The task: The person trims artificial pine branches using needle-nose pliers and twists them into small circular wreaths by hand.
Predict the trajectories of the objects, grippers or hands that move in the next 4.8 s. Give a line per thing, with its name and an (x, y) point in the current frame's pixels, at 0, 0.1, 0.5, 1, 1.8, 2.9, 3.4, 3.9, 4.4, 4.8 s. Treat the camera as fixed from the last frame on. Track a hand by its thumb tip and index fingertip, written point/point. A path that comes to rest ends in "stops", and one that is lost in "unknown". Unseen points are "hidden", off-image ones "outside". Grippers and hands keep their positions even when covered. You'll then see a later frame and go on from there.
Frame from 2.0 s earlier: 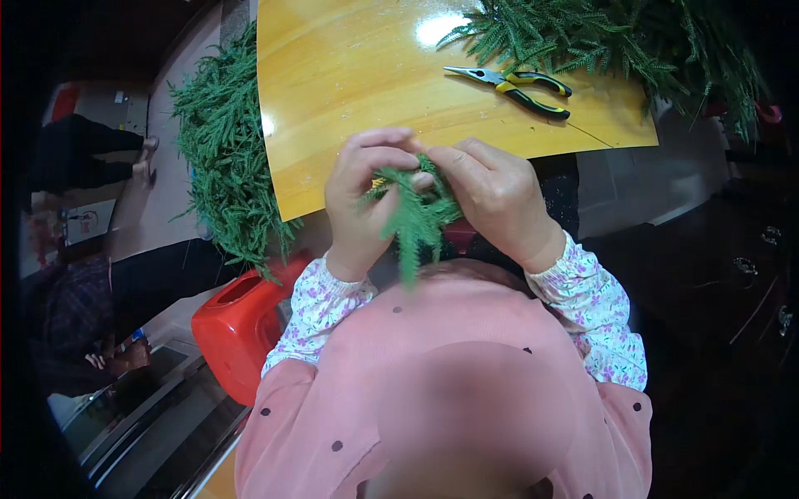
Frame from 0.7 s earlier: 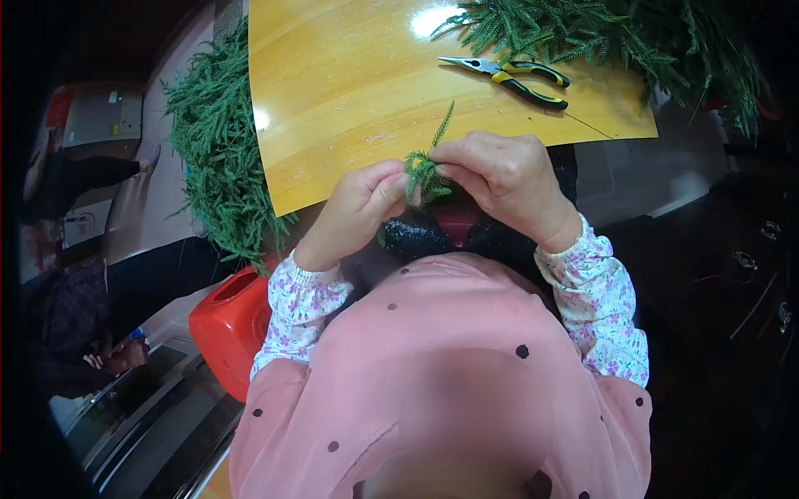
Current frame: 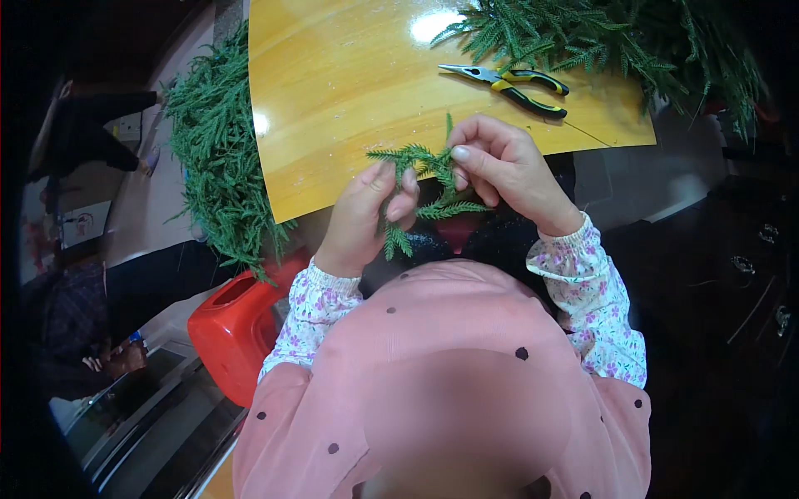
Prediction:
yellow and black needle-nose pliers: (502, 81) (502, 81) (502, 81) (502, 81) (502, 81) (501, 82) (512, 87) (485, 102) (468, 147) (460, 173)
artificial pine sprig wreath: (419, 185) (419, 185) (430, 181) (419, 175) (431, 184) (389, 167) (395, 162) (393, 157) (391, 157) (376, 151)
left hand: (386, 159)/(411, 184) (387, 157)/(408, 183) (400, 166)/(421, 188) (414, 180)/(441, 184) (420, 190)/(436, 209) (367, 164)/(396, 161) (385, 180)/(399, 156) (375, 165)/(395, 146) (375, 171)/(396, 153) (378, 177)/(392, 159)
right hand: (457, 156)/(453, 156) (457, 157)/(454, 147) (458, 138)/(456, 147) (437, 152)/(436, 136) (477, 193)/(471, 176) (522, 111)/(530, 88) (527, 112)/(532, 105) (505, 135)/(477, 113) (493, 176)/(455, 166) (468, 215)/(474, 199)

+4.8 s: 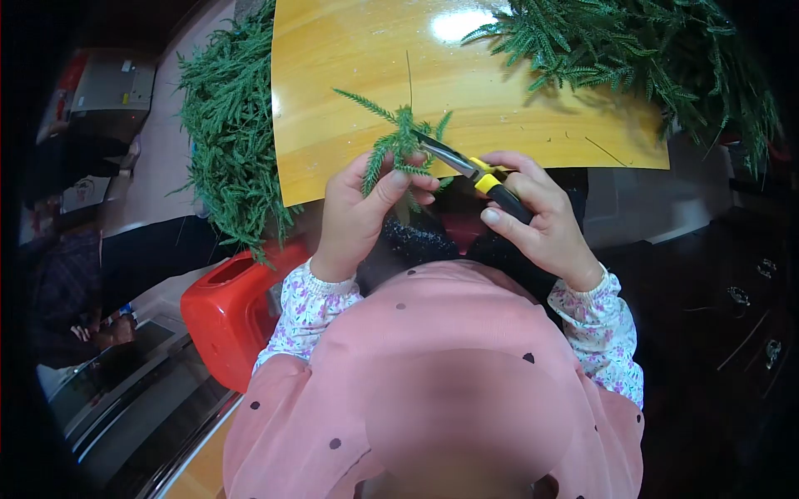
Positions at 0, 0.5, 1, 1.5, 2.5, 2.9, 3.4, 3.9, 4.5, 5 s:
yellow and black needle-nose pliers: (484, 176) (478, 167) (458, 160) (470, 154) (489, 112) (552, 95) (520, 107) (511, 107) stops
artificial pine sprig wreath: (402, 143) (412, 144) (417, 146) (427, 136) (450, 96) (332, 55) (334, 66) stops
artificial pine sprig wreath: hidden hidden hidden hidden hidden hidden hidden hidden (405, 123) (498, 107)
left hand: (403, 170)/(417, 154) (415, 175)/(424, 156) (428, 185)/(433, 176) (440, 170)/(443, 165) (459, 110)/(465, 113) (350, 79)/(346, 64) (410, 121)/(406, 99) (423, 142)/(422, 130) (401, 125)/(423, 131) (395, 123)/(392, 103)
right hand: (488, 220)/(495, 203) (483, 208)/(500, 190) (467, 194)/(479, 174) (484, 180)/(487, 124) (485, 137)/(498, 112) (525, 122)/(536, 112) (517, 104)/(532, 86) (553, 31)/(563, 31) (453, 163)/(462, 164) (571, 104)/(550, 87)

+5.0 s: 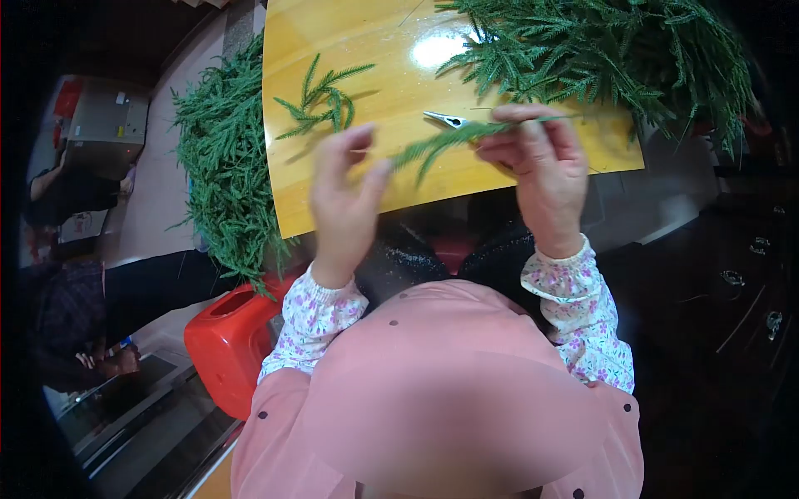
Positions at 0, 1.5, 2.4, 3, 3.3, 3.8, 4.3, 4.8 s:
artificial pine sprig wreath: (464, 135) (429, 163) (427, 194) (419, 197) (419, 204) (415, 235) (427, 227) (437, 232)
left hand: (377, 157)/(374, 139) (409, 168)/(400, 164) (417, 178)/(417, 203) (415, 168)/(413, 208) (415, 165)/(415, 207) (418, 192)/(411, 220) (436, 197)/(426, 223) (412, 175)/(414, 206)
right hand: (528, 123)/(508, 111) (449, 157)/(446, 152) (439, 204)/(445, 199) (425, 195)/(427, 180) (425, 194)/(425, 177) (435, 238)/(446, 212) (446, 220)/(452, 195) (452, 217)/(442, 192)

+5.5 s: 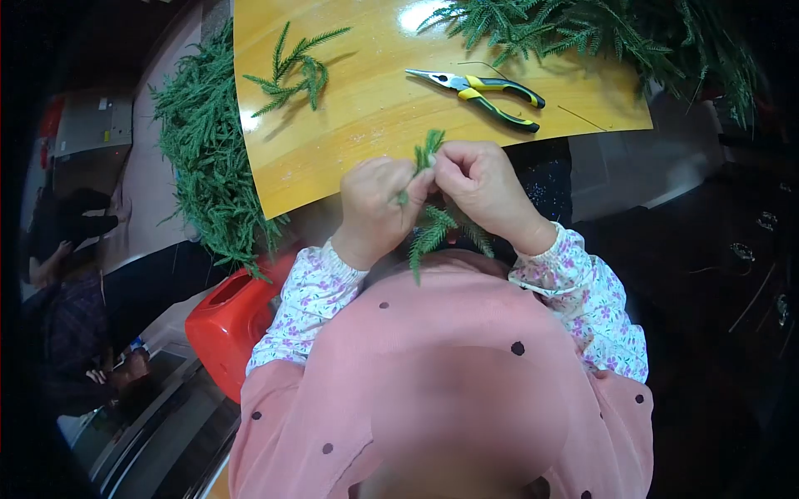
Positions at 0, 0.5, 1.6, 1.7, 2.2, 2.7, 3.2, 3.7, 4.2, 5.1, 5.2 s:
artificial pine sprig wreath: (432, 200) (415, 181) (422, 197) (419, 198) (418, 185) (381, 122) (362, 117) stops
left hand: (437, 174)/(417, 184) (405, 150)/(405, 164) (389, 163)/(407, 175) (399, 167)/(412, 178) (424, 179)/(407, 169) (276, 162)/(272, 147) outside outside outside outside/(616, 463) outside/(621, 427)
right hand: (427, 163)/(439, 184) (430, 195)/(440, 177) (436, 176)/(429, 150) (441, 184)/(434, 153) (436, 168)/(452, 174) (408, 87)/(423, 100) (444, 131)/(461, 113) (433, 204)/(449, 201) (442, 198)/(457, 195) (447, 194)/(453, 192) (447, 194)/(451, 192)

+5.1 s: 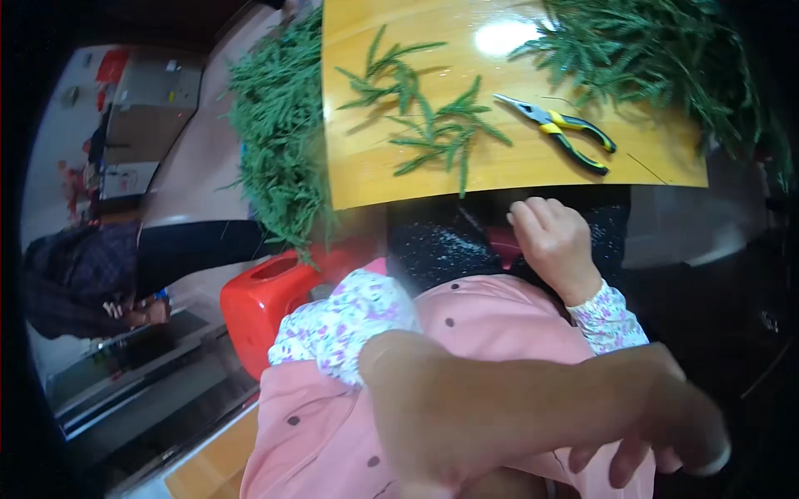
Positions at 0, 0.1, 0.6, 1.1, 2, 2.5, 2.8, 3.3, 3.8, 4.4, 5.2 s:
artificial pine sprig wreath: (388, 77) (388, 77) (392, 74) outside outside stops
artificial pine sprig wreath: hidden hidden hidden hidden hidden hidden hidden hidden outside (503, 197) (471, 200)
left hand: outside/(650, 464) outside/(665, 423) (383, 93)/(372, 74) (406, 19)/outside (576, 469)/(608, 448) (537, 495)/(559, 482) outside/(567, 484) (480, 274)/(466, 266) (462, 261)/(449, 260) (484, 216)/(506, 207) (422, 208)/(427, 197)
right hand: (517, 220)/(523, 219) (517, 219)/(521, 219) (524, 220)/(530, 219) (520, 222)/(530, 221) (526, 231)/(530, 227) (517, 221)/(522, 220) (516, 224)/(521, 222) (573, 76)/(577, 71) (564, 7)/outside (502, 174)/(517, 173) (525, 129)/(500, 128)

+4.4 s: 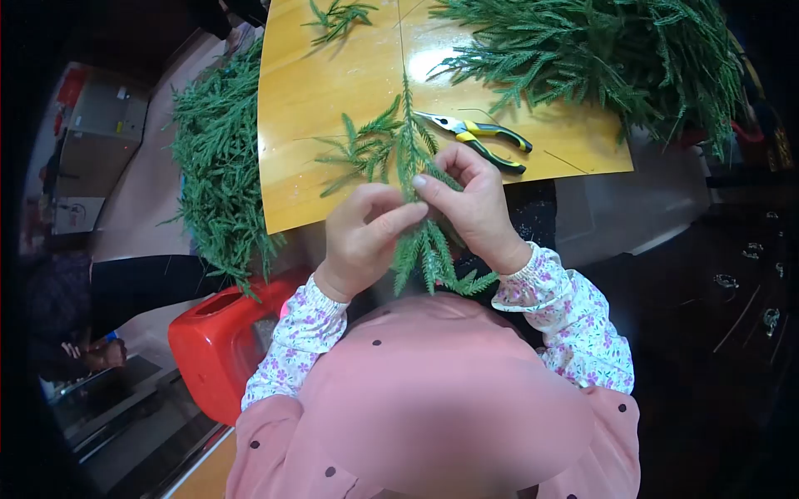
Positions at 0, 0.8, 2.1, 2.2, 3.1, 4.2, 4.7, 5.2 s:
artificial pine sprig wreath: (418, 200) (386, 204) (378, 213) (378, 215) (376, 246) (376, 227) (374, 229) (389, 223)
left hand: (403, 221)/(421, 208) (340, 213)/(345, 204) (363, 191)/(373, 201) (365, 191)/(373, 205) (361, 194)/(359, 228) (357, 183)/(370, 197) (367, 173)/(387, 211) (386, 206)/(374, 212)
right hand: (415, 178)/(430, 177) (433, 135)/(411, 137) (395, 221)/(402, 214) (399, 221)/(404, 215) (387, 228)/(399, 213) (395, 201)/(385, 188) (398, 219)/(391, 192) (394, 202)/(405, 211)

